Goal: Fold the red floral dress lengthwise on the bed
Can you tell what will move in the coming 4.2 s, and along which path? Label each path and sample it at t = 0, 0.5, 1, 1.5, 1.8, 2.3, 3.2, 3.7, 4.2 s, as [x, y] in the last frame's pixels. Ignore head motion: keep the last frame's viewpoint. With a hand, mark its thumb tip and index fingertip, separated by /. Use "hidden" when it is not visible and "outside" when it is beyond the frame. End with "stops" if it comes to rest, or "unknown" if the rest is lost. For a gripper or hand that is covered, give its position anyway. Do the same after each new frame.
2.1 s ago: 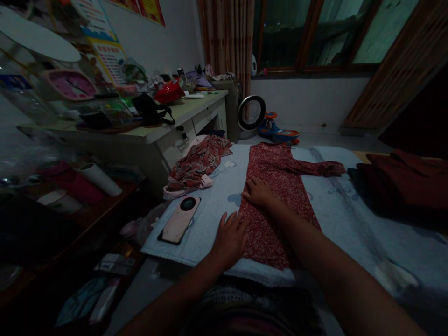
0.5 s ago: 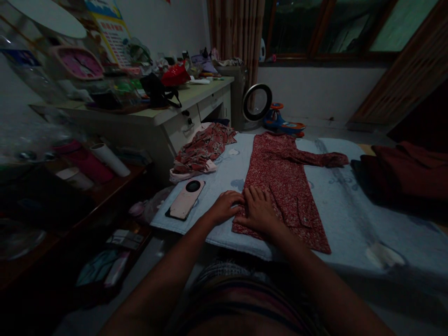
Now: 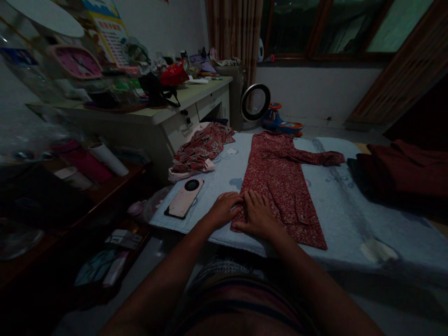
left hand: [239, 209]/[246, 202] [241, 214]/[248, 201] [264, 193]/[269, 194] [268, 197]/[271, 186] [268, 197]/[273, 189] stops
right hand: [233, 224]/[243, 194] [239, 225]/[244, 199] [267, 212]/[263, 201] [266, 215]/[262, 210] [268, 222]/[264, 218] [271, 223]/[265, 214] [270, 225]/[265, 214] [273, 226]/[270, 226] [270, 228]/[268, 218]

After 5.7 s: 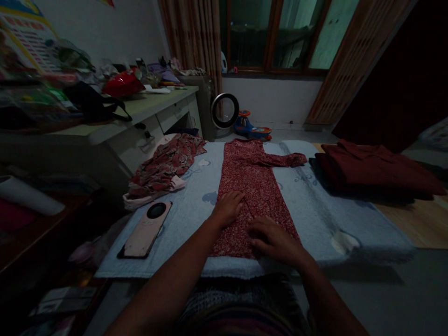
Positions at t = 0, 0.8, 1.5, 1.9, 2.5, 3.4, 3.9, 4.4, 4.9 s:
left hand: [241, 204]/[246, 195] [242, 209]/[240, 193] [242, 211]/[238, 185] [242, 210]/[240, 187] [229, 194]/[234, 188] [217, 194]/[222, 192] [216, 193]/[220, 192] stops
right hand: [252, 241]/[246, 234] [242, 201]/[241, 195] [241, 196]/[238, 187] [240, 193]/[239, 187] [241, 194]/[239, 186] [227, 200]/[222, 194] [225, 206]/[219, 201] [222, 209]/[218, 203] [222, 209]/[218, 203]

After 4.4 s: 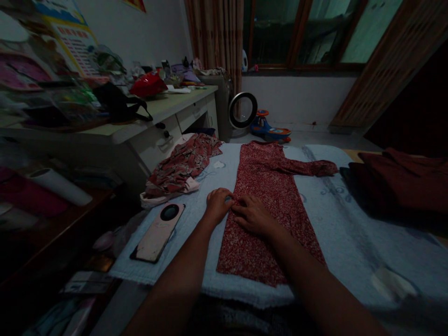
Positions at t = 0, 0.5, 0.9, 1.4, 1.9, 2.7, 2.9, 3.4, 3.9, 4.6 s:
left hand: [232, 201]/[234, 198] [230, 198]/[233, 195] [230, 198]/[232, 197] [231, 199]/[233, 197] [232, 197]/[233, 194] [232, 197]/[233, 193] [232, 196]/[232, 192] [232, 195]/[233, 192] [237, 186]/[232, 174] [238, 180]/[240, 173]

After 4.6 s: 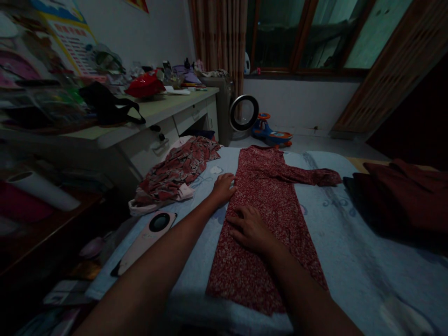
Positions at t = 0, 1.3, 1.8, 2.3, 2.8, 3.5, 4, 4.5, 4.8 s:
left hand: [236, 188]/[237, 180] [224, 212]/[230, 205] [225, 211]/[230, 206] [225, 211]/[230, 205] [224, 211]/[229, 204] [225, 211]/[229, 205] [228, 211]/[229, 202] [228, 207]/[229, 203] [227, 207]/[229, 203]

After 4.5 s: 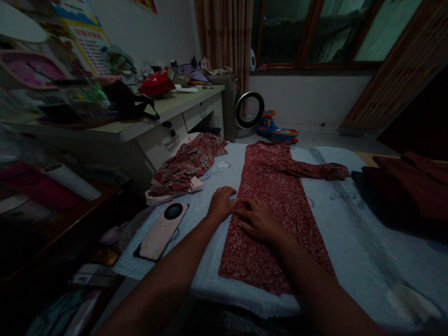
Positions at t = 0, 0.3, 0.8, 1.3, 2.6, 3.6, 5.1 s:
left hand: [236, 199]/[237, 195] [236, 199]/[237, 195] [237, 199]/[237, 195] [237, 199]/[237, 195] [234, 220]/[243, 211] [225, 256]/[234, 242] [232, 234]/[239, 232]
right hand: [240, 223]/[235, 213] [240, 223]/[236, 213] [237, 226]/[234, 220] [233, 239]/[229, 230] [245, 216]/[240, 203] [238, 222]/[231, 215] [240, 220]/[232, 211]

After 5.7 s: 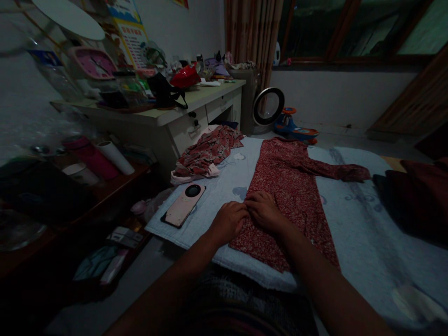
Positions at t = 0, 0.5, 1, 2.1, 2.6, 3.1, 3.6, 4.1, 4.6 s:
right hand: [248, 208]/[241, 206] [249, 207]/[243, 199] [248, 211]/[241, 209] [249, 208]/[243, 201] [248, 208]/[244, 198] [246, 222]/[244, 203] [233, 232]/[241, 203] [231, 238]/[241, 204] [231, 239]/[243, 202]

